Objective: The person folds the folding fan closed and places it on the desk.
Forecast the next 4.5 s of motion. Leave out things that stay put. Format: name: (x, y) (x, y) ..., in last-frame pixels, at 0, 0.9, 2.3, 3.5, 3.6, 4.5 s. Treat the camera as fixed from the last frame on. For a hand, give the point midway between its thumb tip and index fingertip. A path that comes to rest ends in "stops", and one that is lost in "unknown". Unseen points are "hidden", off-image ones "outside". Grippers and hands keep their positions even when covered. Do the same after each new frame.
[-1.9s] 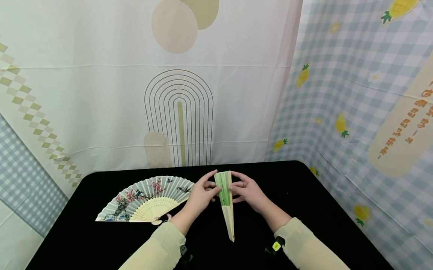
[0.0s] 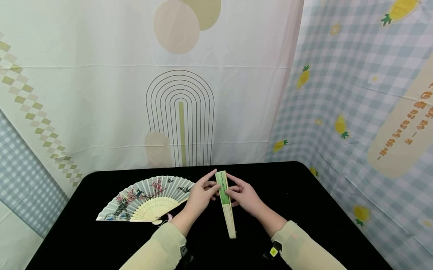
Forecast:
green folding fan: (226, 203) (226, 203) (222, 194) (229, 196) (229, 196) (233, 200)
left hand: (220, 177) (219, 177) (211, 170) (218, 173) (219, 174) (221, 182)
right hand: (227, 181) (226, 182) (229, 199) (235, 201) (236, 201) (239, 203)

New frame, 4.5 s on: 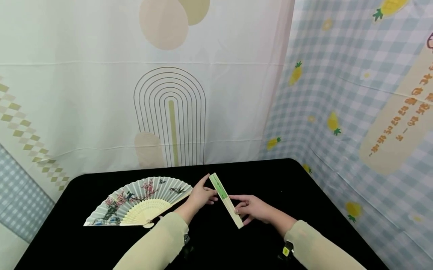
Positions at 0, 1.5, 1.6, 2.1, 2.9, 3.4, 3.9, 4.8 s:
green folding fan: (227, 200) (227, 200) (226, 200) (227, 199) (229, 203) (225, 213) stops
left hand: (214, 182) (214, 186) (214, 186) (214, 186) (213, 185) (210, 185) (198, 185) (177, 186)
right hand: (233, 203) (232, 206) (232, 206) (232, 206) (234, 205) (233, 201) (230, 196) (213, 190)

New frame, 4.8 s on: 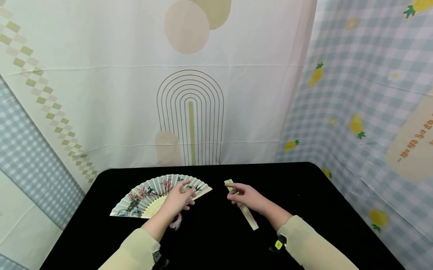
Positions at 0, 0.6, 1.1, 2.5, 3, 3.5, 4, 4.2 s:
left hand: (194, 184) (183, 186) (172, 190) (134, 199) (129, 203) (127, 205) unknown
right hand: (229, 190) (216, 185) (208, 188) (200, 187) stops

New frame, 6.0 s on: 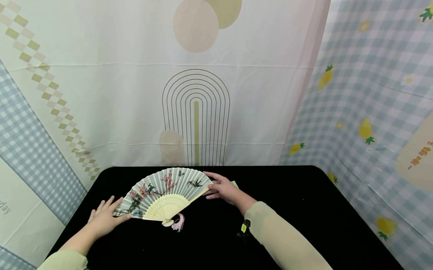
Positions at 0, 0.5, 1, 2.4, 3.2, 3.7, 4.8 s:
floral folding fan with pink tassel: (163, 194) (163, 193) (164, 192) (170, 186) (180, 184) (189, 183) (194, 183)
right hand: (208, 179) (208, 179) (209, 178) (217, 174) (229, 173) (237, 172) (242, 172)

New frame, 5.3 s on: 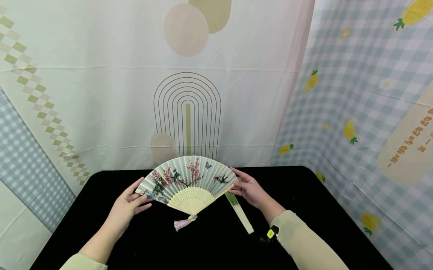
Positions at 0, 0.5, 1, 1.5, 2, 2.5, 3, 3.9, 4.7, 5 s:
floral folding fan with pink tassel: (187, 185) (188, 185) (188, 186) (189, 186) (190, 184) (191, 183) (191, 181) (194, 182) (196, 187) (196, 188)
left hand: (146, 185) (147, 184) (148, 183) (147, 183) (148, 182) (148, 181) (149, 182) (152, 182) (158, 182) (159, 182)

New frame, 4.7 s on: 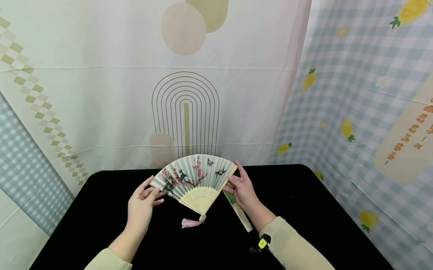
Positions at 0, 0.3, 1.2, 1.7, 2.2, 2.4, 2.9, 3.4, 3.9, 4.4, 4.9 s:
floral folding fan with pink tassel: (195, 185) (195, 186) (198, 189) (198, 191) (198, 192) (198, 193) (198, 196) (198, 198) (200, 199) stops
left hand: (157, 180) (158, 180) (164, 180) (167, 179) (168, 179) (169, 179) (172, 179) (176, 179) (180, 178) (183, 178) (185, 178)
right hand: (234, 168) (232, 168) (231, 170) (230, 170) (229, 171) (228, 172) (226, 173) (223, 174) (222, 174) (220, 174) (218, 175)

